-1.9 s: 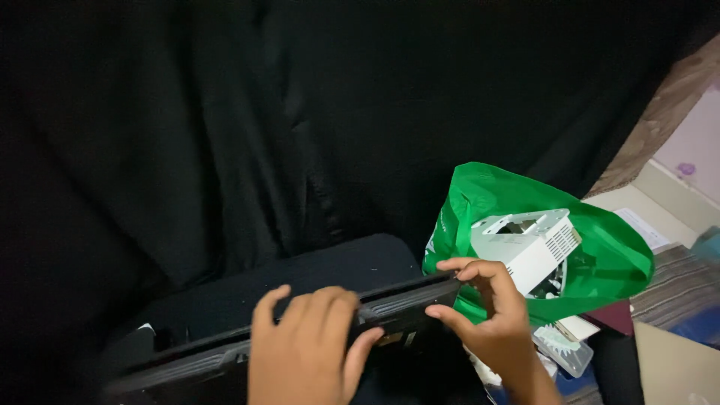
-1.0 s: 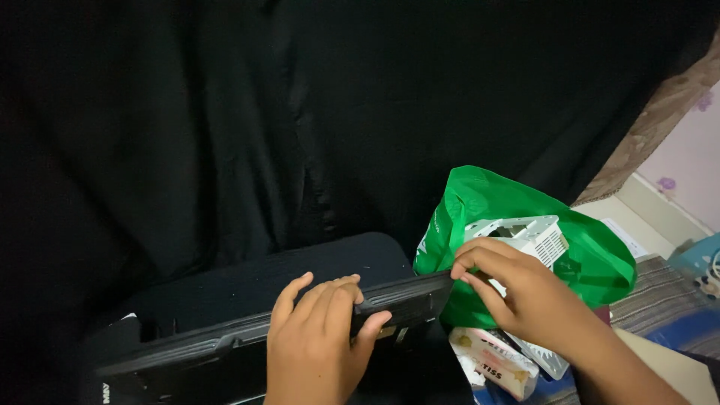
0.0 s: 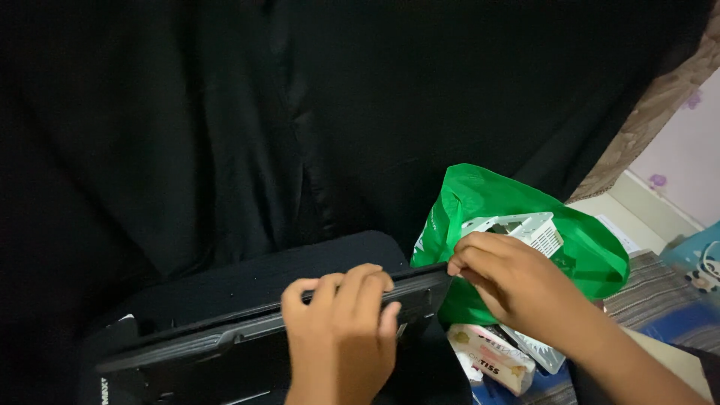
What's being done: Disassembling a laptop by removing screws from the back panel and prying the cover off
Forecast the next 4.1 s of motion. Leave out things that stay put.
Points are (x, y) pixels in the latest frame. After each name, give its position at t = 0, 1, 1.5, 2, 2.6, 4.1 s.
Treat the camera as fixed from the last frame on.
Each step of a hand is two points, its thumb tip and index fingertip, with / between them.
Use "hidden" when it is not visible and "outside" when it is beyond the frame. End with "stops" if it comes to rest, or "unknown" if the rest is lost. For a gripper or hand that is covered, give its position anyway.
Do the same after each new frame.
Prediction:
black laptop: (287, 353) (301, 346) (306, 346) (310, 341) (302, 347) (295, 354)
left hand: (397, 309)/(388, 287) (457, 289)/(439, 278) (463, 282)/(443, 273) (461, 266)/(444, 267) (459, 270)/(443, 269) (414, 316)/(413, 291)
right hand: (458, 274)/(455, 277) (456, 270)/(448, 268) (459, 267)/(453, 272) (461, 268)/(454, 272) (467, 267)/(457, 273) (476, 274)/(463, 285)

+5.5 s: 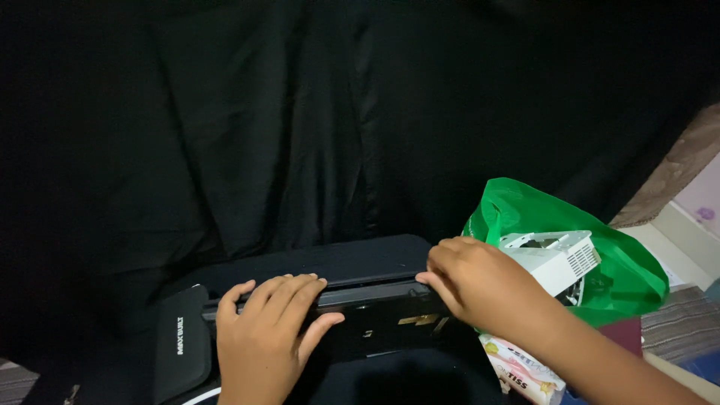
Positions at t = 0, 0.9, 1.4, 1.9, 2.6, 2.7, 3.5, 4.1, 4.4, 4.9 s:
left hand: (341, 311)/(322, 283) (291, 325)/(224, 294) (293, 314)/(226, 291) (293, 318)/(229, 291) (258, 314)/(233, 289) (257, 311)/(232, 291) (262, 314)/(204, 278) (281, 327)/(203, 310) stops
right hand: (421, 278)/(442, 280) (367, 286)/(395, 288) (328, 280)/(349, 280) (317, 284)/(337, 283) (262, 300)/(250, 294) (255, 302)/(246, 293) (233, 295)/(243, 293) (341, 281)/(372, 286) (468, 269)/(491, 278) (465, 263)/(489, 272)

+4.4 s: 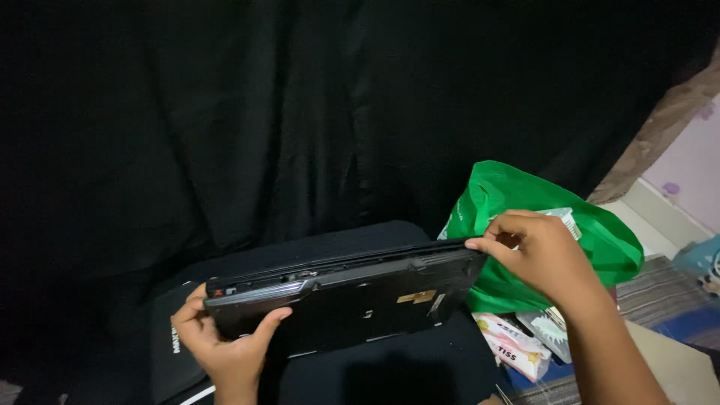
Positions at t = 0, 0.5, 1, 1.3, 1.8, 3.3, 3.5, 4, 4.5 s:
black laptop: (349, 300) (348, 299) (349, 299) (346, 301) (343, 301) (349, 300) (347, 300) (341, 305) (345, 319)
left hand: (286, 314)/(207, 301) (284, 314)/(206, 298) (283, 315)/(206, 299) (283, 316)/(204, 300) (283, 315)/(200, 297) (278, 317)/(200, 302) (244, 317)/(194, 302) (203, 336)/(191, 307) (210, 291)/(208, 257)
right hand: (468, 246)/(490, 253) (464, 241)/(487, 248) (464, 244)/(487, 252) (491, 245)/(482, 256) (475, 270)/(470, 277) (470, 270)/(483, 246) (457, 272)/(477, 245) (446, 285)/(441, 270) (437, 240)/(431, 244)

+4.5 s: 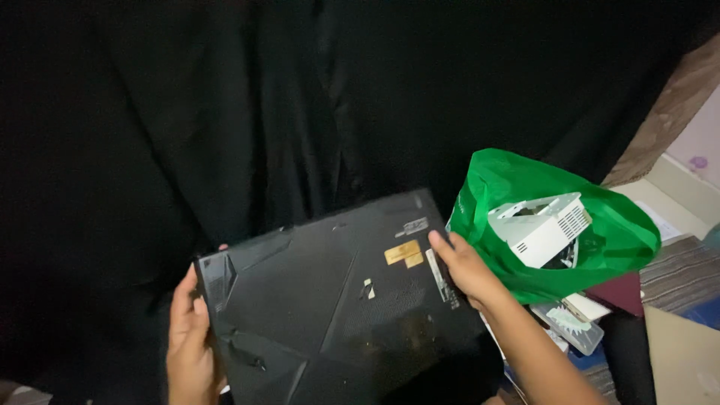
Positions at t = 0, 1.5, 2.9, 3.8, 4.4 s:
black laptop: (340, 317) (356, 322) stops
left hand: (200, 296)/(201, 262) (275, 285)/(262, 276) (258, 286)/(257, 276) (254, 301)/(259, 272) (265, 286)/(260, 274)
right hand: (433, 233)/(430, 236) (413, 257)/(430, 255) (394, 250)/(411, 241) (403, 246)/(414, 226) (423, 244)/(421, 245)

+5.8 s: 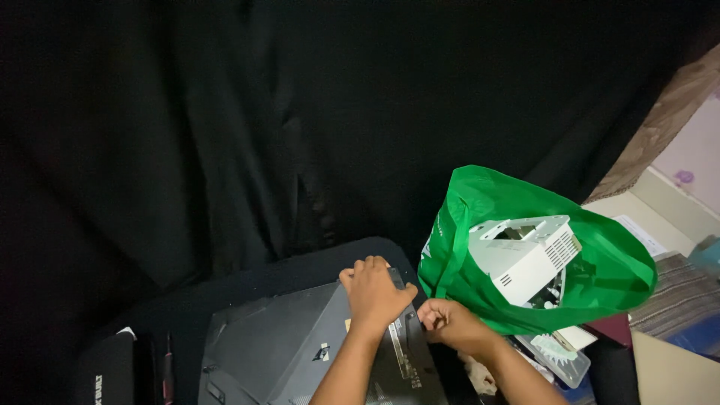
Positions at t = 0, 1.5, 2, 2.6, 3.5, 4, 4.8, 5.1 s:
left hand: (408, 287)/(388, 272) (432, 337)/(426, 333) (438, 338)/(435, 327) (439, 334)/(427, 330) (431, 327)/(425, 331) (425, 332)/(422, 333) (440, 355)/(428, 343) (435, 353)/(427, 345)
right hand: (426, 338)/(420, 325) (435, 351)/(432, 337) (433, 348)/(429, 335) (432, 350)/(427, 339) (442, 373)/(435, 354) (447, 383)/(434, 360) (449, 368)/(438, 362) (451, 371)/(438, 358)

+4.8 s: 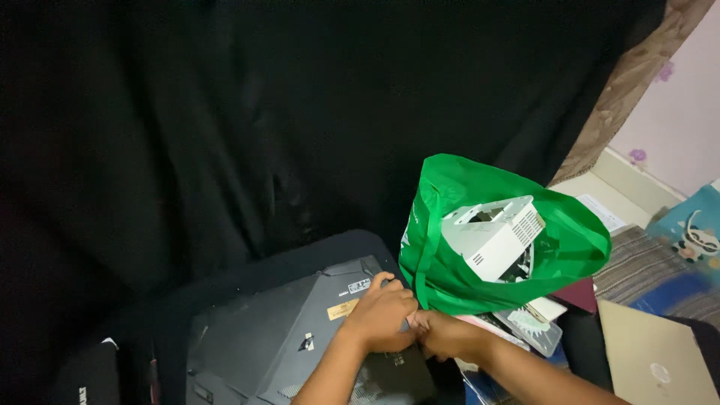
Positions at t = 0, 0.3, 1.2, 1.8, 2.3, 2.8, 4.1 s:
left hand: (415, 332)/(404, 322) (411, 331)/(403, 324) (417, 332)/(406, 324) (414, 324)/(409, 319) outside outside outside
right hand: (426, 345)/(414, 340) (428, 348)/(415, 336) (426, 354)/(415, 336) (418, 370)/(414, 343) (406, 359)/(413, 338) (389, 335)/(405, 322) (419, 339)/(409, 327)

